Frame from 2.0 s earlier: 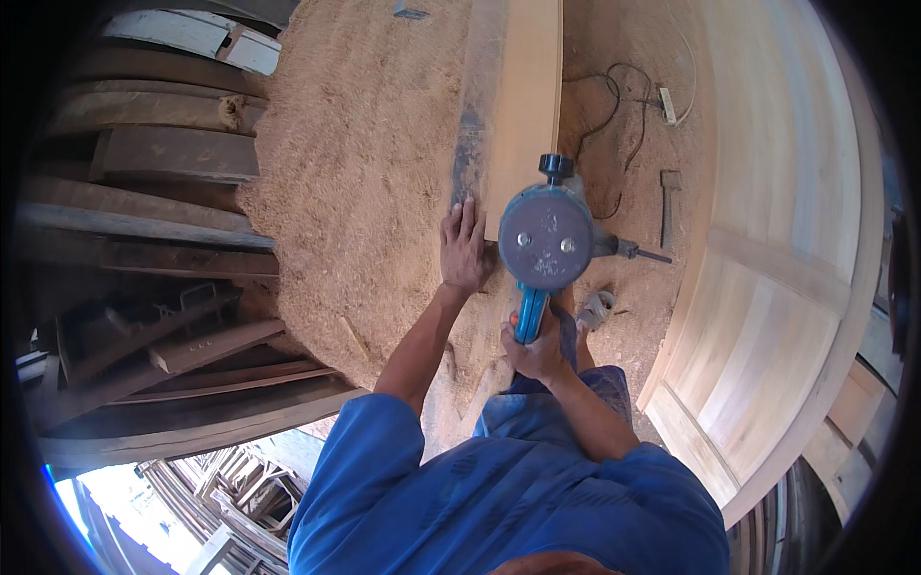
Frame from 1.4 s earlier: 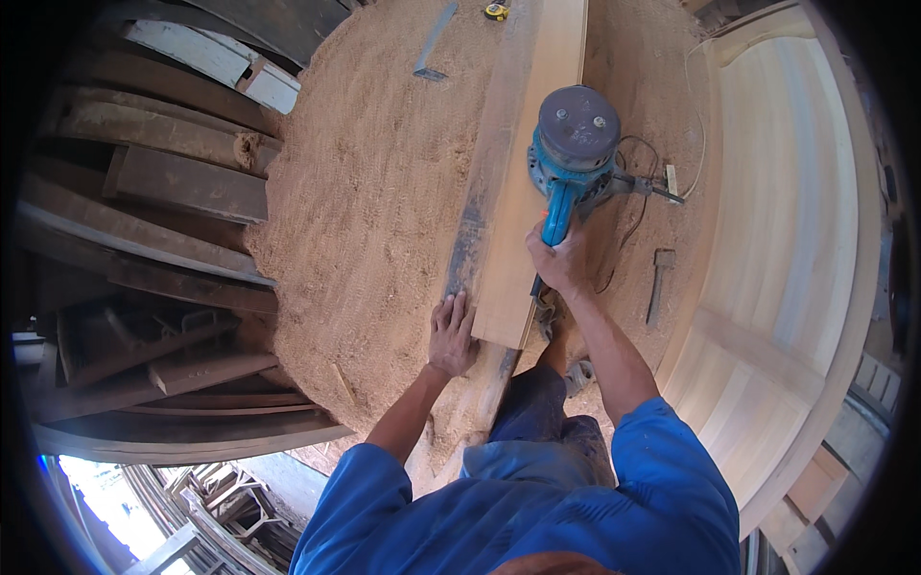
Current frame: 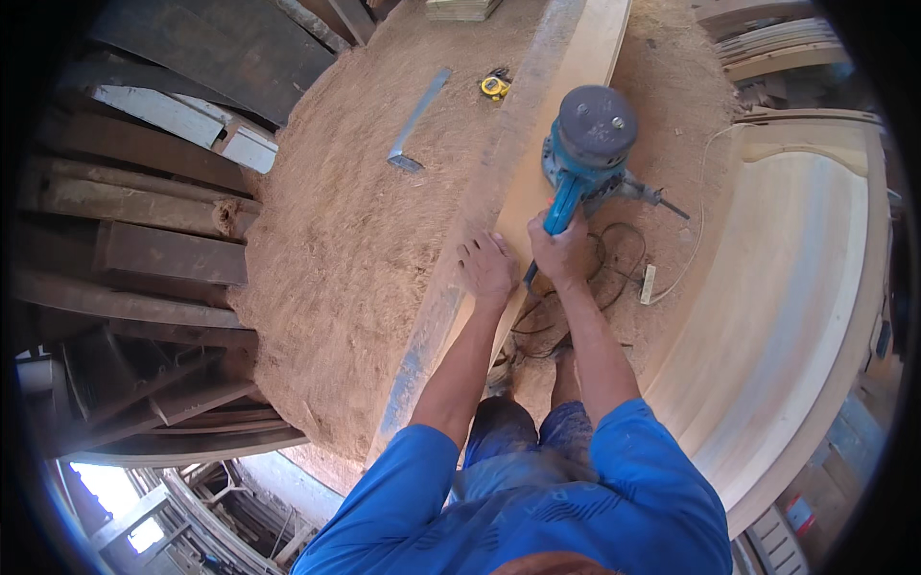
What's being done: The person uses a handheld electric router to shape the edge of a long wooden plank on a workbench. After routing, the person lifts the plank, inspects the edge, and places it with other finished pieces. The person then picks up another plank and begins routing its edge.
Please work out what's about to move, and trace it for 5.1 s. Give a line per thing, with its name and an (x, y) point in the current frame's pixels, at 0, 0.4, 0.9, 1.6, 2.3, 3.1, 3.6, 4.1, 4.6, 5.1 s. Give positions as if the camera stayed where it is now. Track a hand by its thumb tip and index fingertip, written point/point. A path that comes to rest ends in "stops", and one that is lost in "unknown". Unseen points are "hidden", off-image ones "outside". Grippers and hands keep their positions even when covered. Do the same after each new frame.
teal electric router: (590, 148) (613, 73) (622, 37) outside outside outside outside outside outside outside
left hand: (497, 236)/(485, 237) (496, 242)/(483, 242) (493, 248)/(480, 244) (488, 269)/(480, 264) (582, 34)/(570, 34) (570, 66)/(558, 62) outside stops
right hand: (538, 215)/(551, 198) (567, 136)/(579, 120) (580, 96)/(590, 78) (600, 51)/(608, 44) (610, 14)/(617, 9) outside outside outside outside (689, 15)/(690, 16)

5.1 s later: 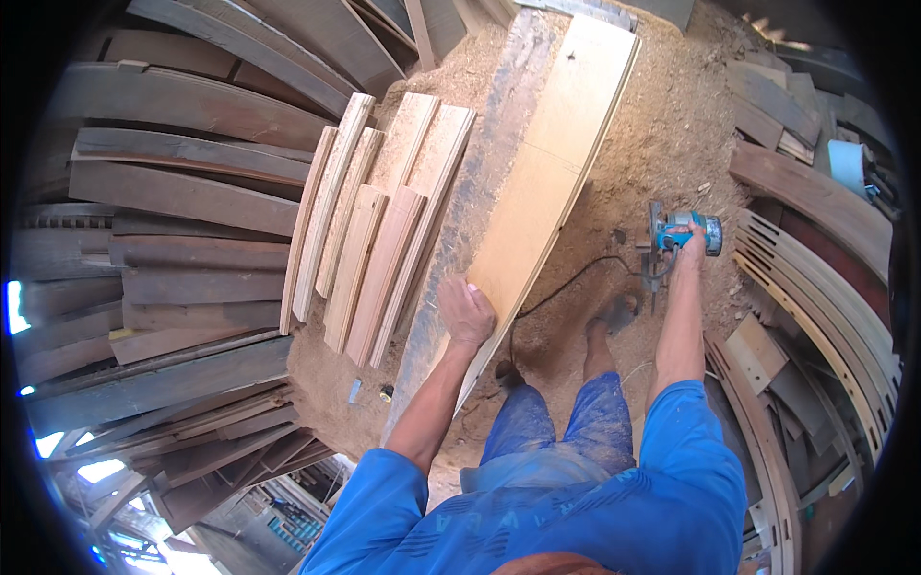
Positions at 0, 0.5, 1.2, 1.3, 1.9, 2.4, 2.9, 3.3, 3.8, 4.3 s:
long pale mortised plank: (478, 331) (478, 331) (478, 331) (478, 316) (444, 331) (425, 345) (457, 344) (465, 346) (451, 381) (459, 372)
left hand: (474, 287)/(468, 281) (462, 287)/(457, 280) (484, 276)/(454, 256) (499, 280)/(458, 252) (478, 286)/(466, 242) (472, 312)/(456, 268) (464, 361)/(449, 337) (463, 368)/(450, 342) (461, 356)/(453, 333) (486, 310)/(463, 293)
right hand: (690, 219)/(688, 227) (694, 242)/(694, 240) (652, 297)/(655, 289) (640, 300)/(643, 291) (622, 364)/(623, 357) (599, 298)/(604, 284) (567, 196)/(606, 189) (579, 209)/(617, 203) (605, 194)/(637, 189) (579, 148)/(609, 132)

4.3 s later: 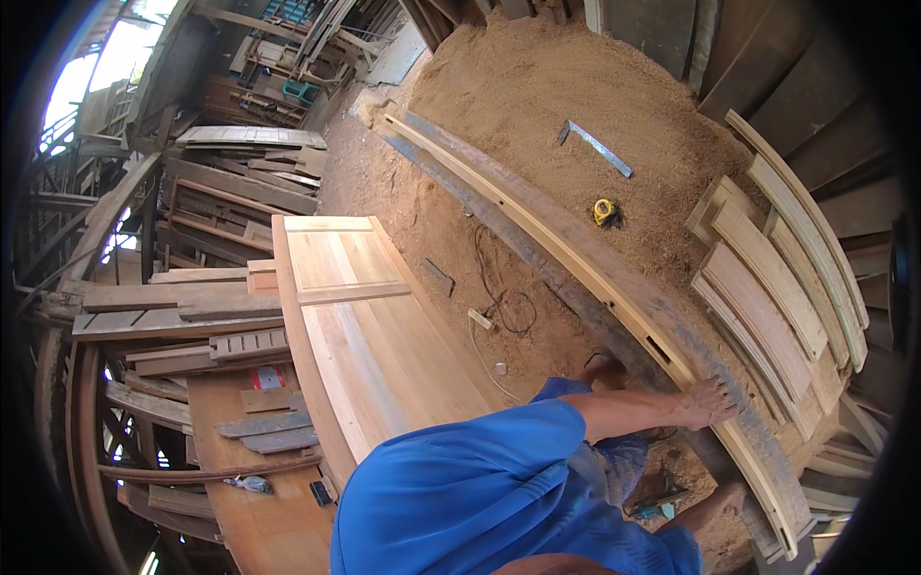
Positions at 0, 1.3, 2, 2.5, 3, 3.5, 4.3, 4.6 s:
long pale mortised plank: (633, 319) (601, 301) (594, 276) (585, 267) (592, 266) (598, 272) (599, 261) (561, 254)
left hand: (708, 418)/(729, 406) (558, 257)/(559, 257) (541, 255)/(545, 272) (571, 266)/(573, 274) (574, 263)/(578, 272) (579, 264)/(581, 272) (605, 247)/(604, 246) (573, 253)/(573, 249)
right hand: (750, 489)/(744, 505) (735, 462)/(733, 452) (713, 416)/(746, 402) (687, 414)/(727, 368) (703, 405)/(732, 366) (705, 403)/(733, 367) (741, 413)/(752, 394) (709, 434)/(721, 417)

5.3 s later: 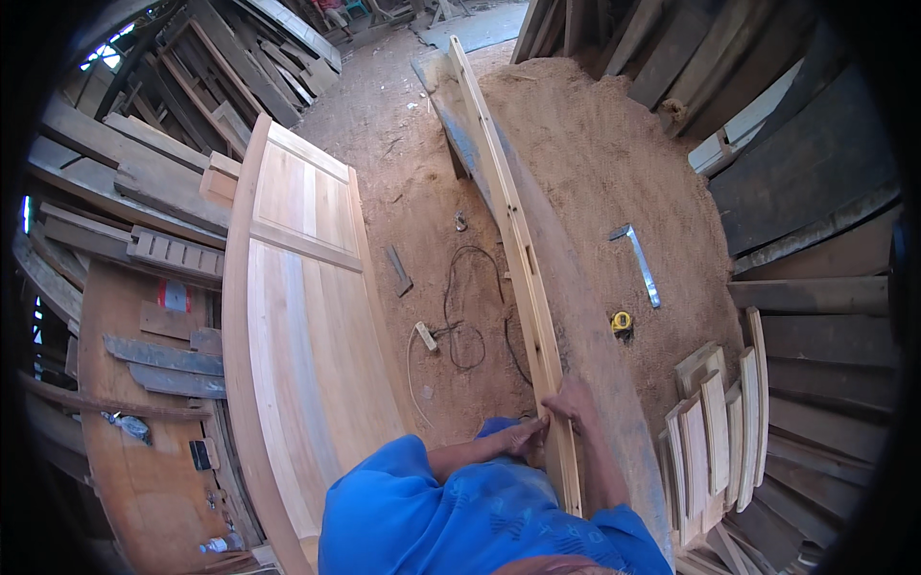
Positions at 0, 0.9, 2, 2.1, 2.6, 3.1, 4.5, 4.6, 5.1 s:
long pale mortised plank: (525, 270) (618, 366) (598, 358) (599, 356) (583, 340) (593, 325) (588, 329) (595, 341) (590, 378)
left hand: (544, 411)/(557, 417) (596, 318)/(624, 332) (549, 229)/(573, 238) (552, 234)/(575, 245) (578, 342)/(599, 362) (603, 379)/(592, 371) (581, 427)/(584, 431) (572, 383)/(580, 400) (567, 300)/(588, 309)
right hand: (546, 401)/(558, 392) outside outside outside outside/(604, 541) (615, 516)/(619, 511) (592, 428)/(595, 424) (595, 451)/(604, 443) (578, 549)/(605, 543)

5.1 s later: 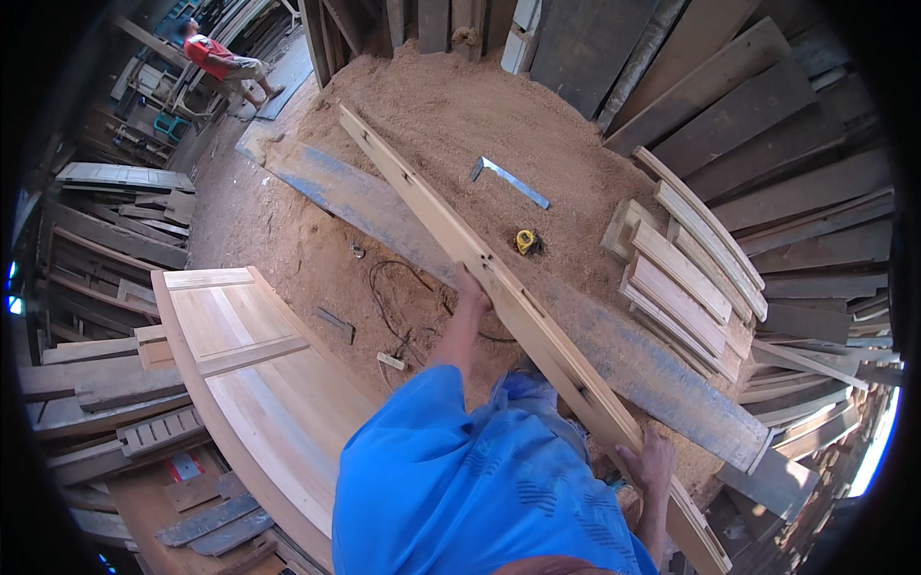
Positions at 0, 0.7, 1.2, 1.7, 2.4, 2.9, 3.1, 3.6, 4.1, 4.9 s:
long pale mortised plank: (518, 309) (524, 334) (584, 371) (647, 450) outside outside outside outside outside outside
left hand: (459, 259)/(484, 253) (503, 295)/(531, 305) (643, 338)/(647, 354) (743, 515)/(706, 546) outside outside outside (596, 479)/(600, 476) (576, 495)/(580, 496) outside
right hand: (620, 455)/(643, 434) (576, 490)/(607, 476) (562, 480)/(600, 480) (565, 486)/(592, 510) outside outside outside outside outside outside

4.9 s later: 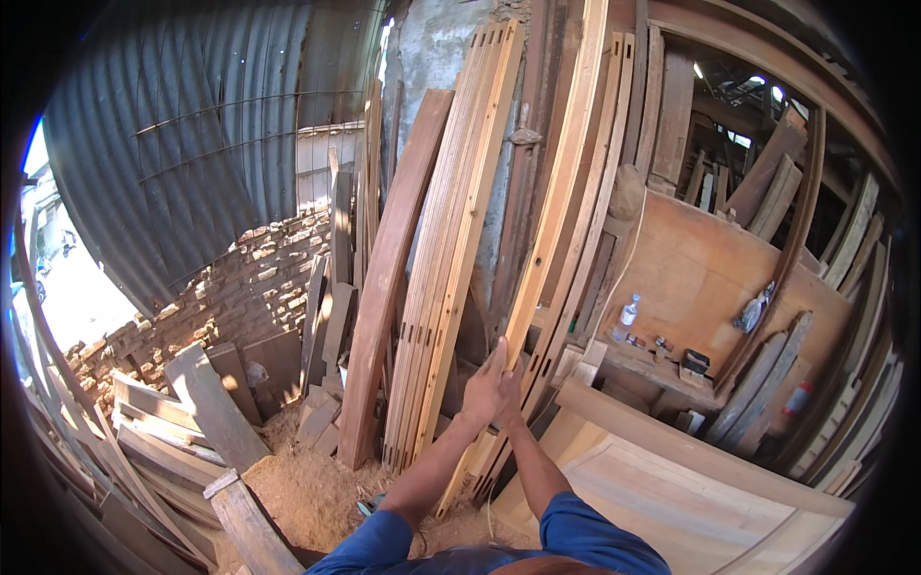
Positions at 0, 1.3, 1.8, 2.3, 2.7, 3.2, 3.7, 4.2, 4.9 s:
long pale mortised plank: (543, 259) (526, 398) (551, 373) (531, 302) (528, 221) (489, 210) stops
left hand: (512, 376)/(500, 339) (529, 465)/(511, 431) (542, 433)/(534, 395) (489, 417)/(484, 393) (481, 386)/(461, 365) (469, 333)/(439, 308) (474, 325)/(455, 298) (471, 324)/(452, 296) (406, 266)/(389, 248)
right hand: (484, 374)/(516, 351) (607, 329)/(576, 325) (646, 300)/(620, 296) (551, 326)/(537, 317) (501, 285)/(540, 266) (479, 261)/(510, 250) (472, 268)/(501, 256) (504, 274)/(518, 266) (520, 229)/(509, 232)

